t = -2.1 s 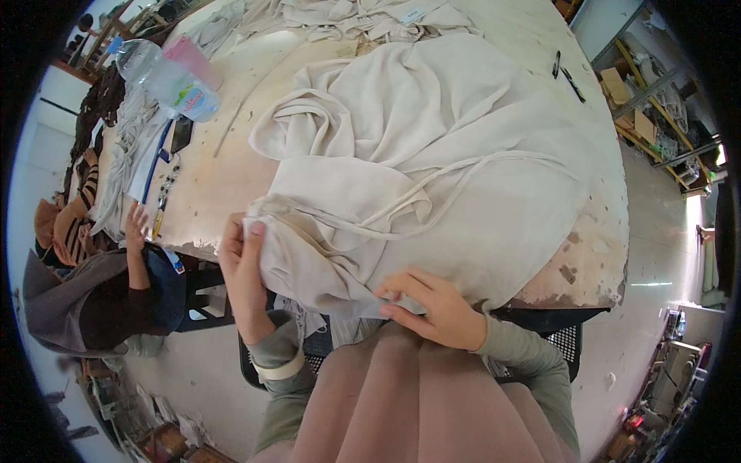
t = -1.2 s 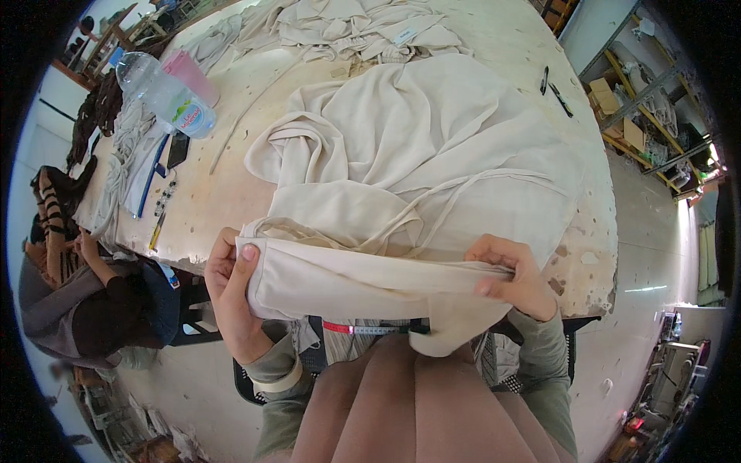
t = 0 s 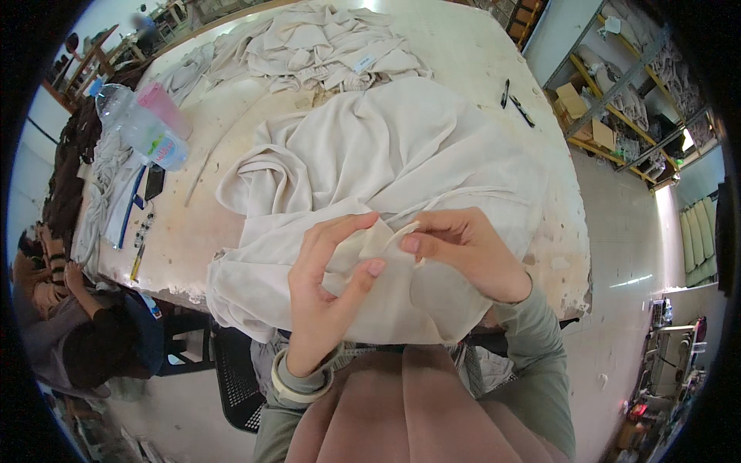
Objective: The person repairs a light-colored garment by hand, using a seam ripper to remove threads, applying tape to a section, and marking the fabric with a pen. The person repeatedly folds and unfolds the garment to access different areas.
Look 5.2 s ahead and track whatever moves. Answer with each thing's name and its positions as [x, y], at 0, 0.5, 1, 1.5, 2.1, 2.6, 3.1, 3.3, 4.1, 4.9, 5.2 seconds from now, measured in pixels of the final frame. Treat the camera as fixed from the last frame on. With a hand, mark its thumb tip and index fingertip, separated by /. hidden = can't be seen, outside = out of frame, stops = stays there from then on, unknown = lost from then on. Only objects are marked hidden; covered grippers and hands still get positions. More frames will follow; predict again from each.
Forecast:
light beige garment: [376, 214] [377, 200] [379, 200] [381, 200] [389, 189] [384, 208] [362, 217] [360, 222] [358, 223] [391, 174] [387, 180]
left hand: [372, 258]/[366, 227] [381, 236]/[388, 234] [383, 252]/[380, 256] [380, 246]/[378, 251] [379, 240]/[379, 241] [331, 297]/[321, 290] [286, 299]/[284, 291] [260, 286]/[238, 255] [278, 322]/[277, 315] [423, 226]/[421, 194] [411, 214]/[406, 203]
right hand: [407, 246]/[397, 250] [402, 248]/[405, 231] [398, 241]/[389, 243] [394, 239]/[390, 232] [394, 220]/[386, 218] [564, 193]/[567, 198] [377, 250]/[386, 237] [392, 207]/[393, 196] [524, 170]/[522, 162] [435, 217]/[456, 149] [424, 210]/[432, 171]

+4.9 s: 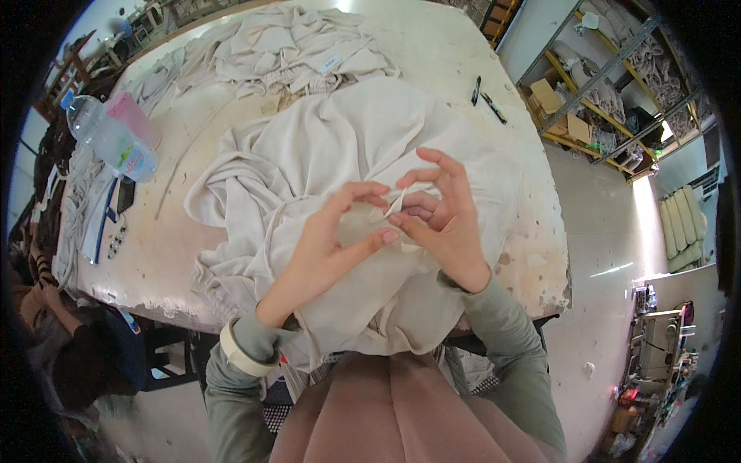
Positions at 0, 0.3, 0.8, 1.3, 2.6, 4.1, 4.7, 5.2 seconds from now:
left hand: [388, 232]/[385, 199] [377, 219]/[372, 208] [378, 221]/[375, 217] [387, 224]/[387, 223] [391, 231]/[389, 217] [367, 233]/[377, 209] [374, 211]/[373, 196] [382, 215]/[381, 185]
right hand: [400, 222]/[421, 151] [390, 214]/[398, 173] [394, 200]/[390, 200] [404, 192]/[396, 200] [408, 190]/[406, 190] [388, 204]/[377, 208] [378, 226]/[392, 188] [443, 175]/[441, 172]

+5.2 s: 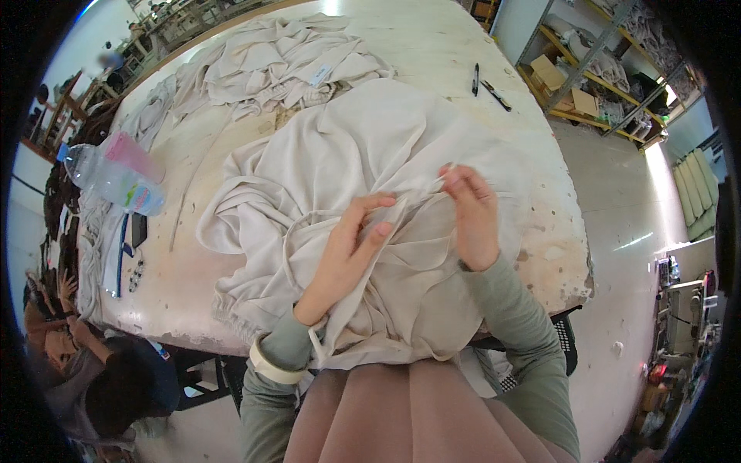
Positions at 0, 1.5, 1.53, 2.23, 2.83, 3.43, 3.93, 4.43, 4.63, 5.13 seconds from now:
light beige garment: [353, 189] [376, 234] [378, 234] [367, 232] [350, 245] [341, 246] [352, 204] [361, 205] stops
left hand: [391, 228]/[387, 197] [392, 327]/[397, 308] [387, 326]/[393, 308] [295, 314]/[286, 298] [225, 321]/[223, 316] [221, 316]/[219, 304] [381, 245]/[381, 228] [381, 236]/[385, 235] stops
right hand: [450, 179]/[447, 176] [445, 214]/[437, 204] [448, 221]/[440, 210] [462, 181]/[464, 179] [498, 188]/[502, 185] [504, 180]/[498, 176] [389, 250]/[391, 222] [395, 234]/[394, 228] [394, 235]/[390, 229] [423, 197]/[420, 193]

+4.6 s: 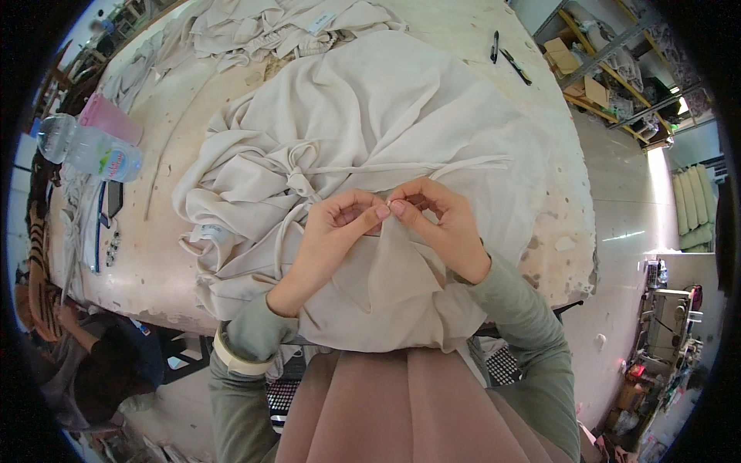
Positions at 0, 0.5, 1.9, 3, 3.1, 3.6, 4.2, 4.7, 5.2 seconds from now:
black thread snips: [516, 66] [516, 66] [422, 211] [416, 214] [412, 215] [414, 218] [416, 214] stops
right hand: [397, 208]/[393, 201] [433, 166]/[428, 161] [407, 217]/[405, 197] [403, 222]/[401, 211] stops

